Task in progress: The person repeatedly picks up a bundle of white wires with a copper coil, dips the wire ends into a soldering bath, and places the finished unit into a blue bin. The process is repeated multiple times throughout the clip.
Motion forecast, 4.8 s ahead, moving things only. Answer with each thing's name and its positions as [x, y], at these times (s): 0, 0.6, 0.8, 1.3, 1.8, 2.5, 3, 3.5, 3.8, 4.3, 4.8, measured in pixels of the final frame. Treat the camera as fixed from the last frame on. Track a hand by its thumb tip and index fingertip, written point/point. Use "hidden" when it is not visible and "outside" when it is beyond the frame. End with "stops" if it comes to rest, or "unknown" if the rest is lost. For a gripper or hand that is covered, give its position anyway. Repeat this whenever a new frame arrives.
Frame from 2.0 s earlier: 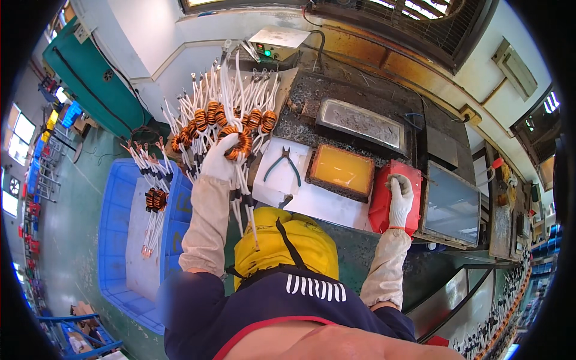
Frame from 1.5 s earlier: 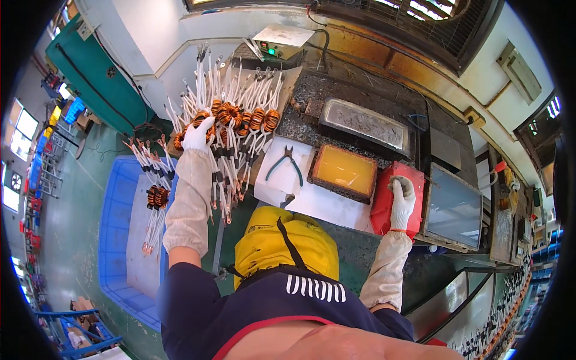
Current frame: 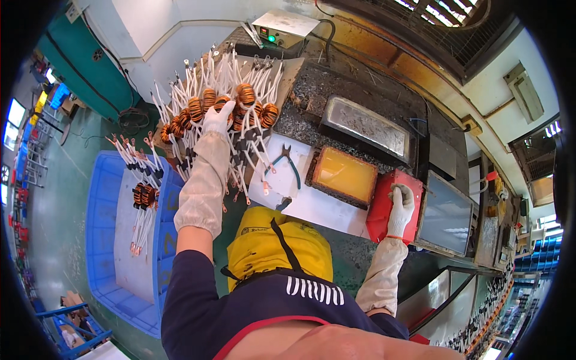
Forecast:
copper coil with white wires: [245, 96] [262, 103] stops
copper coil with white wires: [222, 103] [233, 102] [230, 103] [232, 107] [233, 111] [233, 111] [237, 106] [239, 102] [240, 102] [237, 102] [238, 108]
left hand: [236, 103]/[228, 108] [246, 104]/[226, 110] [244, 106]/[222, 110] [255, 111]/[252, 96] [273, 137]/[273, 139] [263, 147]/[267, 146] [252, 134]/[260, 122] [237, 117]/[249, 100] [238, 118]/[249, 101] [242, 125]/[240, 105] [172, 161]/[168, 150]

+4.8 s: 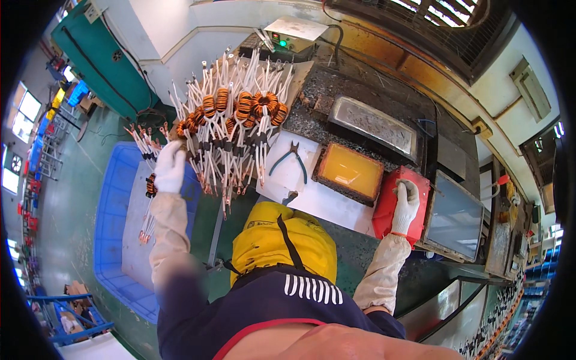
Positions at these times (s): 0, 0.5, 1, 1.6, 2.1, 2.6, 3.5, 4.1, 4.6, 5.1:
left hand: [182, 154]/[178, 144] [171, 191]/[174, 193] [158, 179]/[159, 179] [150, 185]/[150, 189] [151, 190]/[154, 190] [150, 189]/[154, 190] [149, 190]/[152, 195] [150, 189]/[155, 192] stops

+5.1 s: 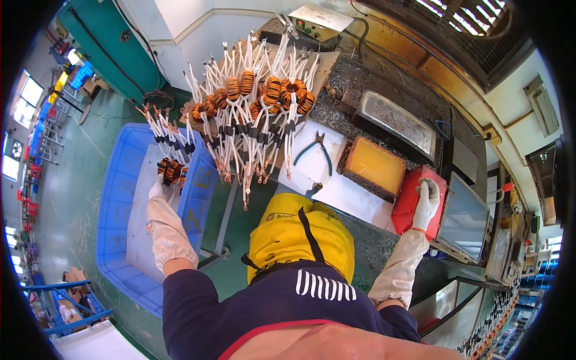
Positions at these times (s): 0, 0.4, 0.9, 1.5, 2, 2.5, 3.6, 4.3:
copper coil with white wires: [168, 171] [168, 171] [168, 171] [150, 180] [121, 188] [153, 190] [323, 235] [330, 248]
left hand: [160, 173]/[165, 175] [159, 172]/[167, 173] [157, 175]/[164, 176] [136, 182]/[139, 185] [106, 195]/[108, 197] [126, 188]/[131, 199] [331, 246]/[323, 240] [290, 220]/[298, 217]
right hand: [425, 183]/[425, 179] [425, 184]/[425, 180] [425, 184]/[425, 180] [424, 183]/[424, 179] [432, 185]/[431, 180] [372, 221]/[370, 212] [319, 247]/[327, 232] [324, 260]/[326, 241]

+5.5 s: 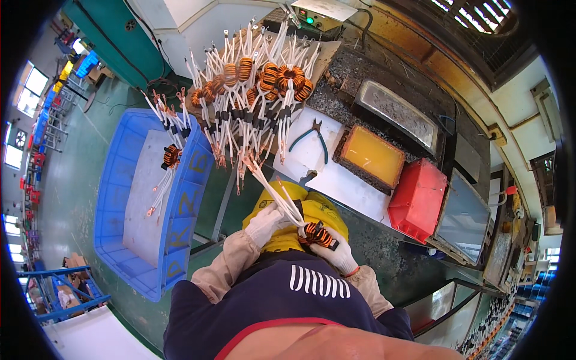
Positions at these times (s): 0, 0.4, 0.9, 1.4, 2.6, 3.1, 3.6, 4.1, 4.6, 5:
copper coil with white wires: [320, 235] [319, 235] [320, 235] [322, 237] [324, 238] [326, 238] [317, 247] [331, 238] [344, 238] [355, 234]
left hand: [282, 206]/[291, 205] [282, 206]/[290, 204] [281, 207]/[290, 204] [277, 202]/[291, 202] [262, 182]/[291, 193] [272, 190]/[290, 190] [278, 168]/[286, 185] [256, 165]/[280, 178] [271, 160]/[288, 177] [269, 158]/[290, 170]
right hand: [313, 248]/[317, 231] [313, 248]/[316, 231] [313, 249]/[317, 231] [315, 249]/[319, 231] [318, 253]/[317, 231] [317, 252]/[319, 231] [311, 256]/[315, 240] [325, 245]/[330, 231] [342, 243]/[350, 229] [346, 240]/[357, 228]

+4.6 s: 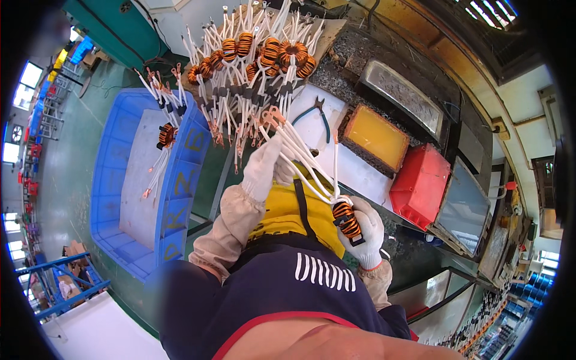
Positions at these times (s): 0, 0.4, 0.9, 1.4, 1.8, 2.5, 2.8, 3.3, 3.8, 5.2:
copper coil with white wires: [347, 221] [358, 218] [376, 218] [403, 231] [409, 226] [409, 222] [408, 223] [411, 224] [384, 208] [432, 180]
left hand: [272, 138]/[289, 156] [269, 135]/[292, 149] [343, 164]/[355, 170] [385, 174]/[397, 180] [389, 173]/[398, 179] [386, 171]/[396, 178] [385, 171]/[395, 179] [384, 168]/[397, 178] [373, 179]/[385, 185] [418, 165]/[415, 167]
right hand: [344, 226]/[352, 213] [348, 223]/[359, 211] [369, 222]/[382, 210] [396, 238]/[412, 225] [405, 234]/[418, 220] [404, 229]/[418, 216] [405, 229]/[418, 215] [401, 230]/[413, 218] [381, 215]/[385, 205] [427, 185]/[439, 177]

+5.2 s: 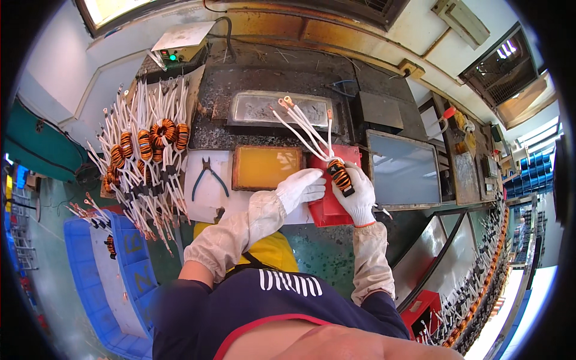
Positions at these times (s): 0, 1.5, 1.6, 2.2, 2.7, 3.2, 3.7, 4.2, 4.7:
copper coil with white wires: [340, 176] [335, 159] [336, 159] [333, 157] [332, 156] stops
left hand: [317, 172]/[320, 171] [322, 155]/[340, 150] stops
right hand: [337, 184]/[346, 169] [329, 164]/[338, 149] stops

